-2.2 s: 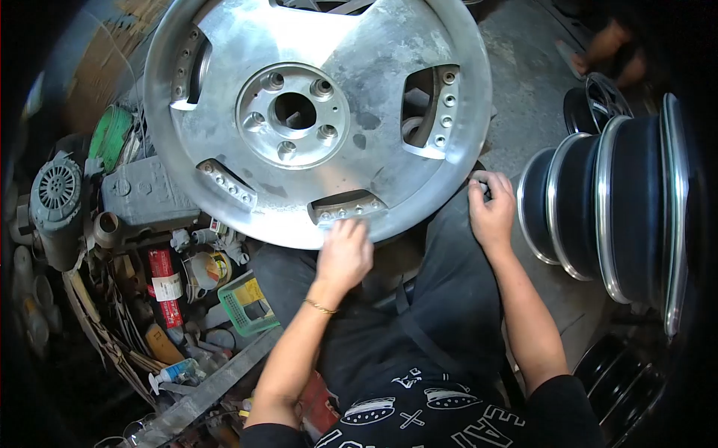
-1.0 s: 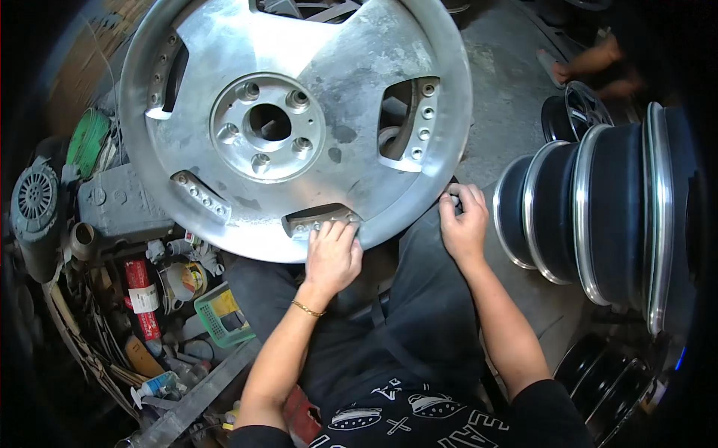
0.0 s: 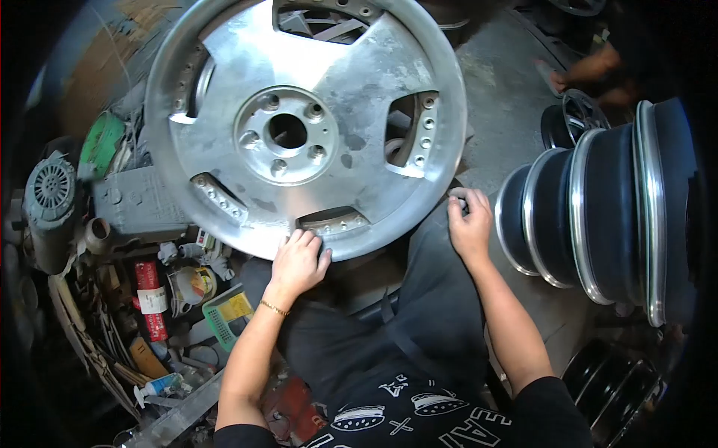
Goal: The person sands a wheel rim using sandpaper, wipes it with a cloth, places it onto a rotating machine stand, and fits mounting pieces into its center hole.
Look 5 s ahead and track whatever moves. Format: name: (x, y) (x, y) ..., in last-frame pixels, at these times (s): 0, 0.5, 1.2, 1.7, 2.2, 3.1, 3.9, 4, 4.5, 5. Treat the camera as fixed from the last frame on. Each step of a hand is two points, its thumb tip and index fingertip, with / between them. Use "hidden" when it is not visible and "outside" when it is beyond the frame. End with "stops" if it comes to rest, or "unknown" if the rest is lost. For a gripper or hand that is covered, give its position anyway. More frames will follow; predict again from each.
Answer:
small gray piece of sandpaper: (285, 240) (324, 282) (336, 304) (340, 235) (358, 231) stops
left hand: (325, 252)/(317, 244) (326, 281)/(308, 259) (319, 317)/(310, 291) (341, 246)/(343, 234) (355, 240)/(364, 228) (347, 238)/(359, 226) (346, 240)/(359, 228) (345, 241)/(356, 229) (348, 240)/(364, 227) (349, 240)/(363, 227)
right hand: (453, 201)/(453, 195) (368, 270)/(368, 258) (352, 284)/(349, 279) (442, 213)/(441, 203) (454, 194)/(453, 189) (448, 191)/(449, 186) stops

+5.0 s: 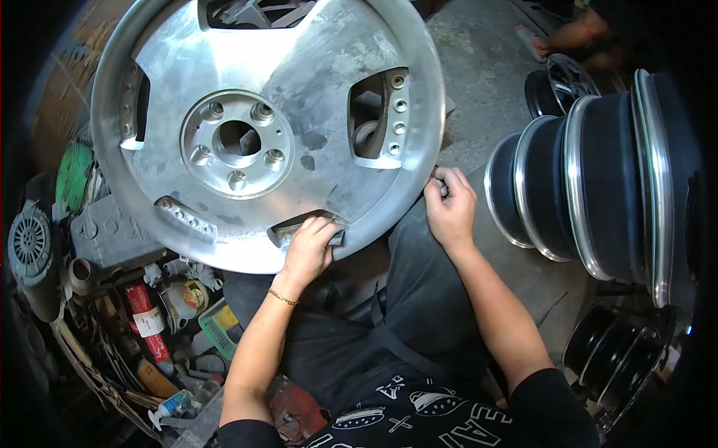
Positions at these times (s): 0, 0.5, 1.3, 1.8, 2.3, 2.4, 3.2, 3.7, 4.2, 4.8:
left hand: (327, 244)/(340, 228) (328, 244)/(340, 229) (323, 246)/(335, 231) (328, 243)/(341, 230) (329, 248)/(342, 232) (331, 247)/(344, 231) (330, 248)/(343, 232) (328, 249)/(341, 233) (327, 244)/(340, 230) (318, 247)/(327, 237)

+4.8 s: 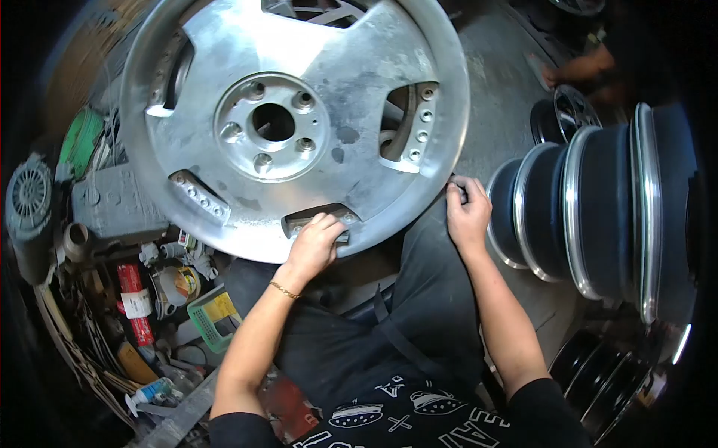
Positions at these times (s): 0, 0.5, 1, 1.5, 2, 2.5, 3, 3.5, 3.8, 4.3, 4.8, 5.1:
small gray piece of sandpaper: (340, 236) (328, 284) (354, 292) (305, 240) (297, 246) (307, 246) (294, 248) (342, 240) (305, 249) (337, 243) (347, 239) (335, 243)
left hand: (330, 241)/(340, 232) (331, 290)/(325, 275) (218, 282)/(222, 272) (189, 220)/(193, 212) stops
right hand: (453, 187)/(453, 183) (371, 291)/(366, 277) (346, 292)/(345, 285) (311, 248)/(301, 229) (311, 254)/(292, 239) (317, 252)/(300, 238) (308, 254)/(293, 238) (355, 250)/(339, 229) (321, 258)/(307, 238) (346, 255)/(332, 233) (362, 248)/(343, 227) (343, 242)/(333, 228)

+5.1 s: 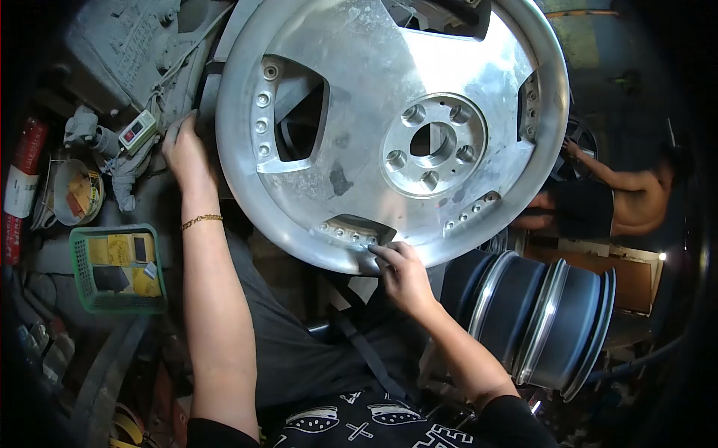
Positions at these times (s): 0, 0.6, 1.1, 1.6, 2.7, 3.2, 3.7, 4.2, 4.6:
small gray piece of sandpaper: (370, 262) (388, 300) (395, 304) (388, 304) (330, 241) (318, 246) (338, 258) (318, 248) (315, 249)
left hand: (188, 115)/(195, 107) (381, 313)/(376, 308) (360, 314)/(370, 293) (379, 307)/(377, 297) (181, 156)/(187, 155) (184, 155)/(192, 153) (188, 154)/(195, 150) stops
right hand: (382, 265)/(375, 248) (400, 299)/(394, 285) (412, 302)/(403, 295) (424, 293)/(405, 289) (337, 251)/(328, 228) (336, 255)/(319, 232) (349, 261)/(332, 241) (343, 261)/(331, 242) (338, 259)/(330, 244)

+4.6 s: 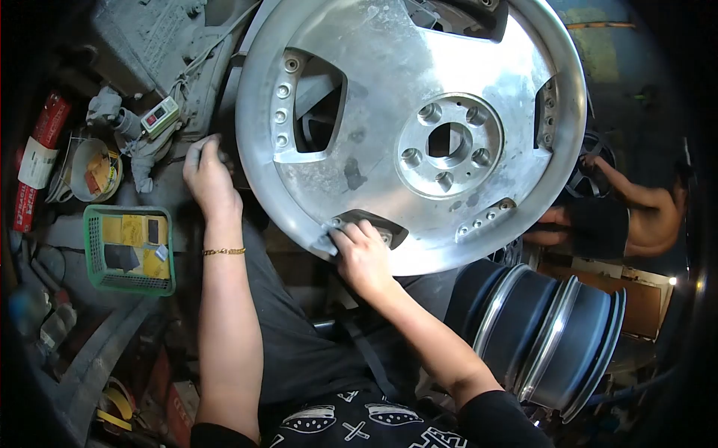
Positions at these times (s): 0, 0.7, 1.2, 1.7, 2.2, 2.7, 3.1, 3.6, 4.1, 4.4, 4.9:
small gray piece of sandpaper: (325, 243) (325, 241) (357, 255) (376, 256) (400, 301) (388, 287) (387, 271) (385, 256) (379, 259) hidden hidden
left hand: (211, 137)/(217, 134) (213, 136)/(221, 132) (210, 135)/(219, 129) (202, 148)/(206, 146) (389, 302)/(386, 297) (394, 280)/(392, 272) (376, 255)/(384, 248) (375, 262)/(388, 255) (372, 262)/(383, 255) (369, 262)/(378, 255) (375, 270)/(389, 261)
right hand: (348, 255)/(341, 239) (346, 249)/(332, 230) (363, 258)/(355, 242) (388, 264)/(383, 255) (407, 303)/(400, 295) (412, 308)/(408, 298) (470, 276)/(473, 269) (467, 273)/(469, 268) stops

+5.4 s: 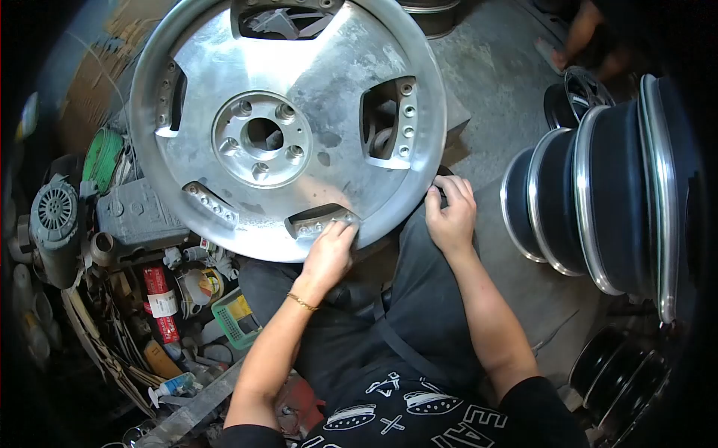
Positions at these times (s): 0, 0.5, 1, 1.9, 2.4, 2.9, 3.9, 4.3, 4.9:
left hand: (342, 246)/(351, 228) (335, 247)/(342, 234) (342, 244)/(348, 234) (324, 251)/(326, 243) (333, 252)/(334, 244) (339, 251)/(339, 247) (347, 247)/(350, 238) (325, 251)/(329, 242) (303, 256)/(307, 243)

